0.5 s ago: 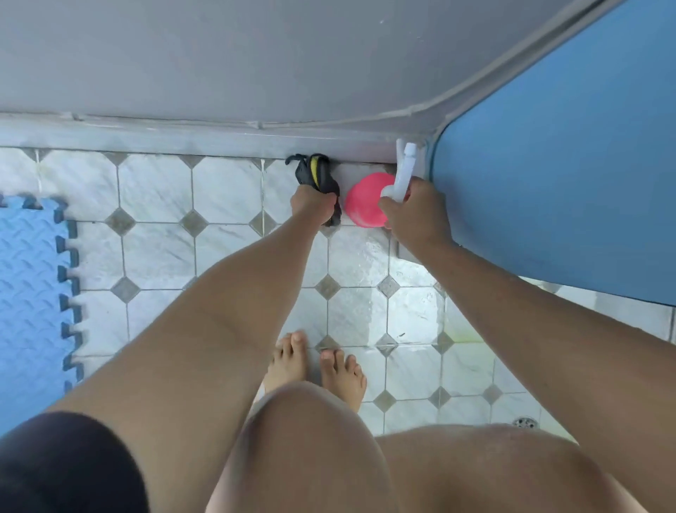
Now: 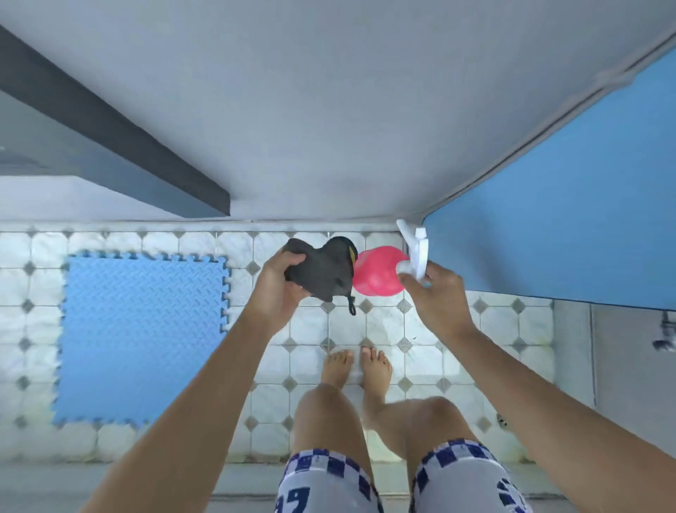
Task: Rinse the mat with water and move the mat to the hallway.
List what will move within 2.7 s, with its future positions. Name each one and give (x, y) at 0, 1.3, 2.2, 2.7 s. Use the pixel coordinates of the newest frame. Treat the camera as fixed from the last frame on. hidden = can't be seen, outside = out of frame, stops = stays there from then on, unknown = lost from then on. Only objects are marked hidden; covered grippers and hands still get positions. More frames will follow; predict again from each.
black and yellow cloth: (322, 269) hidden outside outside

